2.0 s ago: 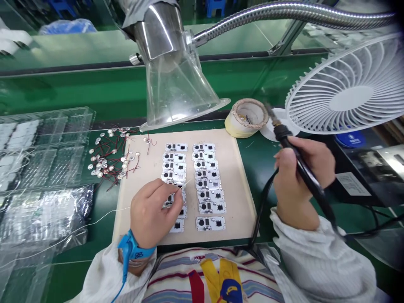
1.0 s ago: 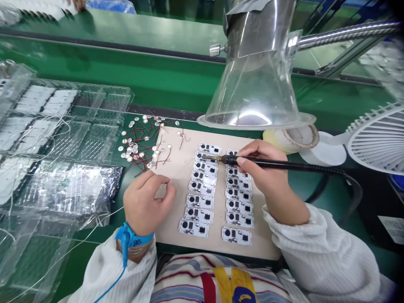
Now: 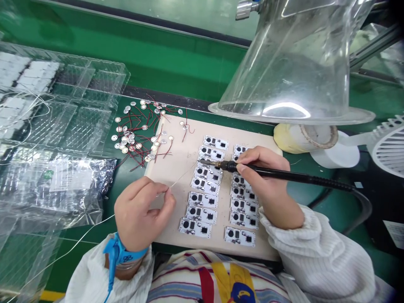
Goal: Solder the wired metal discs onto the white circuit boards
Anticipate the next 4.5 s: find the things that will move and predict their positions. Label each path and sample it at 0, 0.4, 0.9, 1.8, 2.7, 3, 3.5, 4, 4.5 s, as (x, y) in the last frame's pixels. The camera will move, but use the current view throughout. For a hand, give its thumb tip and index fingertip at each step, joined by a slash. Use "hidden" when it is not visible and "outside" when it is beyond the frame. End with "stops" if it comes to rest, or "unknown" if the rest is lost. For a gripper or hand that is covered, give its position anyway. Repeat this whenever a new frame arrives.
black soldering iron: (265, 172) (263, 174) (264, 180) (264, 180) (263, 183) (261, 185) (261, 190) (263, 185) (264, 187)
right hand: (238, 165)/(242, 168) (237, 167)/(242, 169) (235, 174)/(239, 173) (237, 172)/(241, 172) (235, 174)/(238, 174) stops

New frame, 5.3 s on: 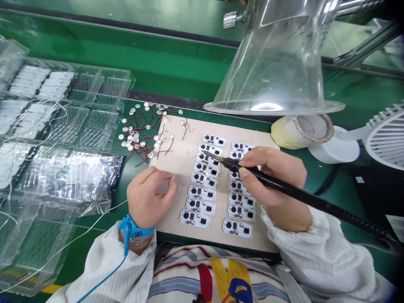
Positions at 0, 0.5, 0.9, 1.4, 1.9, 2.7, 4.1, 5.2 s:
black soldering iron: (270, 182) (246, 208) (257, 186) (255, 187) (255, 190) (253, 195) (321, 190) (314, 191)
thin silver solder wire: (110, 210) (99, 240) (102, 234) (105, 231) (106, 230) (108, 227) (148, 214) (149, 212)
left hand: (171, 177)/(172, 180) (172, 199)/(175, 203) (165, 194)/(167, 199) (167, 192)/(169, 197) (168, 191)/(168, 195) (169, 189)/(171, 193) (216, 181)/(213, 185) (216, 180)/(213, 184)
right hand: (240, 171)/(241, 172) (222, 184)/(215, 182) (231, 176)/(234, 180) (229, 176)/(233, 180) (230, 179)/(233, 181) (229, 181)/(232, 186) (279, 175)/(285, 179) (277, 179)/(282, 183)

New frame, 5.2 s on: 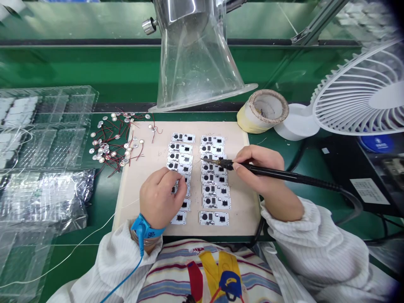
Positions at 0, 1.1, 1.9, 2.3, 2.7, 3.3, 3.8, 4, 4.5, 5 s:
black soldering iron: (265, 171) (263, 175) (279, 182) (268, 184) (267, 182) (265, 184) (270, 185) (268, 182) (265, 183) (268, 209)
thin silver solder wire: (109, 219) (109, 220) (108, 224) (108, 227) (110, 225) (110, 225) (110, 225) (110, 224) (111, 223) (102, 235)
left hand: (181, 177)/(181, 181) (182, 175)/(182, 179) (181, 183)/(181, 187) (180, 188)/(181, 191) (181, 187)/(181, 191) (182, 187)/(181, 191) (181, 188)/(181, 190) (181, 187)/(181, 190) (182, 186)/(181, 190) (182, 197)/(183, 200)
right hand: (236, 165)/(239, 168) (235, 166)/(239, 170) (245, 172)/(250, 174) (239, 174)/(244, 180) (238, 174)/(242, 179) (236, 177)/(241, 181) (240, 176)/(244, 179) (239, 175)/(244, 179) (237, 174)/(241, 179) (236, 186)/(230, 184)

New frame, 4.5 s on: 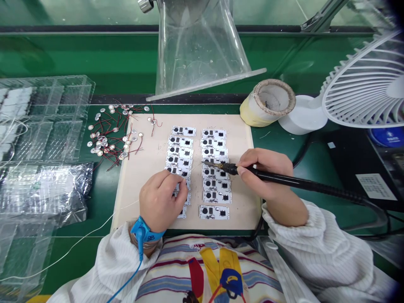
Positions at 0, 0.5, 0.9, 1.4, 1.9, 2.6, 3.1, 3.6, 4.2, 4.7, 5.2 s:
black soldering iron: (268, 177) (271, 203) (234, 207) (249, 183) (246, 184) (247, 190) (243, 191) (244, 192) (243, 191) stops
thin silver solder wire: (110, 216) (99, 228) (78, 260) (89, 223) (92, 219) stops
left hand: (182, 180)/(181, 184) (182, 191)/(182, 194) (168, 202)/(174, 202) (162, 170)/(163, 173) (164, 168)/(165, 171) (166, 169)/(166, 172) (167, 169)/(167, 173) (166, 170)/(166, 173) (167, 171)/(167, 175) stops
right hand: (239, 168)/(243, 173) (238, 180)/(232, 178) (221, 182)/(210, 183) (224, 171)/(225, 168) (222, 171)/(221, 169) (222, 175)/(221, 173) (220, 177)/(219, 175) (222, 178)/(222, 176) (221, 178)/(221, 178) stops

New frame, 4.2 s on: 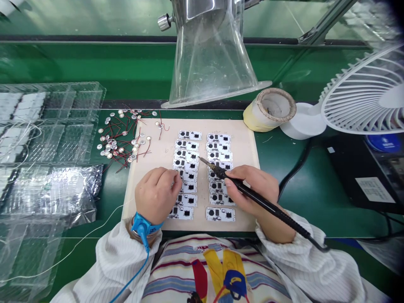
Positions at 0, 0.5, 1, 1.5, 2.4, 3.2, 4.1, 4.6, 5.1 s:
black soldering iron: (251, 193) (250, 194) (251, 195) (251, 196) (252, 200) (251, 201) (251, 202) (254, 206) (251, 206)
left hand: (176, 173)/(176, 177) (176, 174)/(177, 178) (176, 176)/(176, 179) (177, 176)/(177, 181) (177, 180)/(177, 185) stops
right hand: (228, 180)/(229, 179) (228, 182)/(228, 180) (229, 183)/(228, 181) (228, 184)/(229, 183) (230, 186)/(230, 187) (229, 187)/(228, 187) (229, 190)/(230, 190) (231, 191)/(231, 193) (229, 193)/(229, 193)

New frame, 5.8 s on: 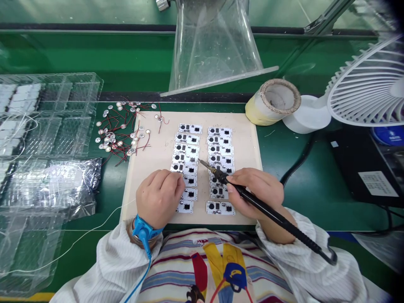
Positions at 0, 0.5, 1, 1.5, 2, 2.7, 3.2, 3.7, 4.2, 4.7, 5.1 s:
black soldering iron: (252, 199) (253, 199) (254, 201) (253, 199) (254, 201) (265, 204) (250, 207) (311, 179) (302, 180) (306, 187) (303, 186)
thin silver solder wire: (109, 216) (109, 217) (110, 217) (110, 218) (110, 218) (109, 221) (122, 232) (157, 203) (159, 197) stops
left hand: (179, 175)/(180, 179) (179, 175)/(180, 179) (180, 176)/(180, 180) (180, 175)/(180, 179) (180, 174)/(181, 178) (181, 179)/(181, 183) (200, 208)/(207, 209) (222, 165)/(220, 170) stops
right hand: (229, 185)/(230, 187) (230, 186)/(231, 187) (230, 188)/(231, 190) (229, 186)/(230, 187) (230, 187)/(232, 189) (235, 188)/(233, 185) (244, 190)/(233, 191) (283, 166)/(285, 165) (276, 166)/(278, 166) (276, 171)/(280, 170) (275, 171)/(279, 171)

